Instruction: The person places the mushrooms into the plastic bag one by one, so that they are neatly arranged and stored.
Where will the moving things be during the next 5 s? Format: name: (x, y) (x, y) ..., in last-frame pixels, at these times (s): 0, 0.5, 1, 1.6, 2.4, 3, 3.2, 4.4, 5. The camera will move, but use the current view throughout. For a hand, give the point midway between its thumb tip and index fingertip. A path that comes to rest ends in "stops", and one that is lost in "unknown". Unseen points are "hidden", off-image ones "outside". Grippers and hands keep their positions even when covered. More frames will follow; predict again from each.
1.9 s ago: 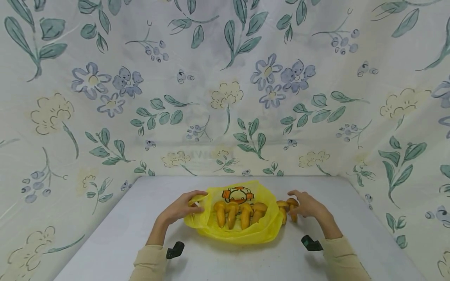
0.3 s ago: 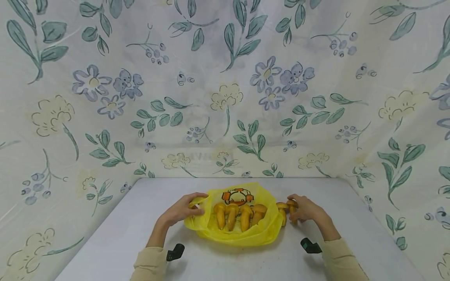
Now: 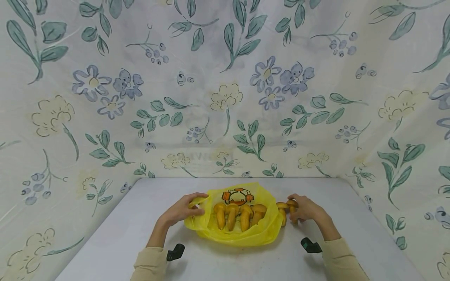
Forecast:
yellow-brown mushroom: (292, 210) (295, 208) (295, 206) (292, 203) (288, 195) (282, 192) (280, 191) (255, 191) (251, 196)
right hand: (277, 208) (279, 206) (279, 205) (277, 202) (273, 195) (267, 191) (265, 190) (241, 190) (235, 195)

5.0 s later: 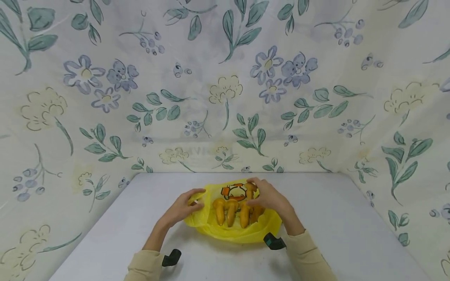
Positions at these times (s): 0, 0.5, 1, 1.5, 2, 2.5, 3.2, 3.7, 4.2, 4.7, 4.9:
yellow-brown mushroom: (250, 192) (246, 194) (241, 199) (240, 201) (239, 202) (238, 205) stops
right hand: (234, 191) (231, 193) (227, 197) (225, 200) (225, 200) (225, 200) (225, 199) (230, 197) (242, 196) (251, 194) (254, 192)

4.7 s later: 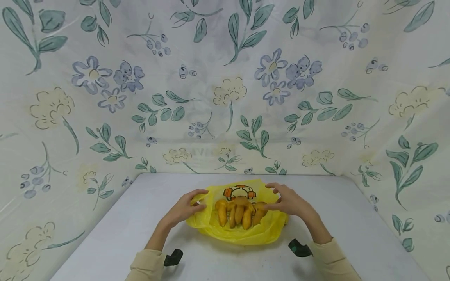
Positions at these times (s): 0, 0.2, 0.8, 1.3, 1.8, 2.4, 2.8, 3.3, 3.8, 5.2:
right hand: (254, 195) (257, 193) (265, 193) (269, 195) (272, 198) (270, 202) (270, 204) (276, 204) (276, 206) (279, 206)

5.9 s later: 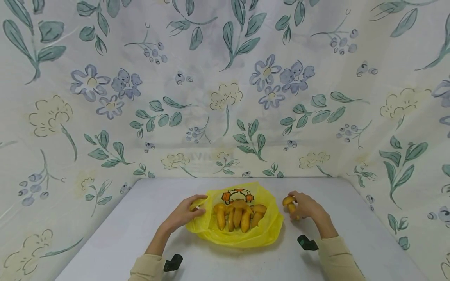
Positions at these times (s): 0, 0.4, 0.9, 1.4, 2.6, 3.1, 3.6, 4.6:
yellow-brown mushroom: (291, 206) (291, 203) (290, 200) (288, 198) (275, 198) (269, 198) (263, 202) (254, 208)
right hand: (278, 205) (278, 203) (276, 199) (273, 197) (261, 196) (255, 197) (249, 200) (240, 205)

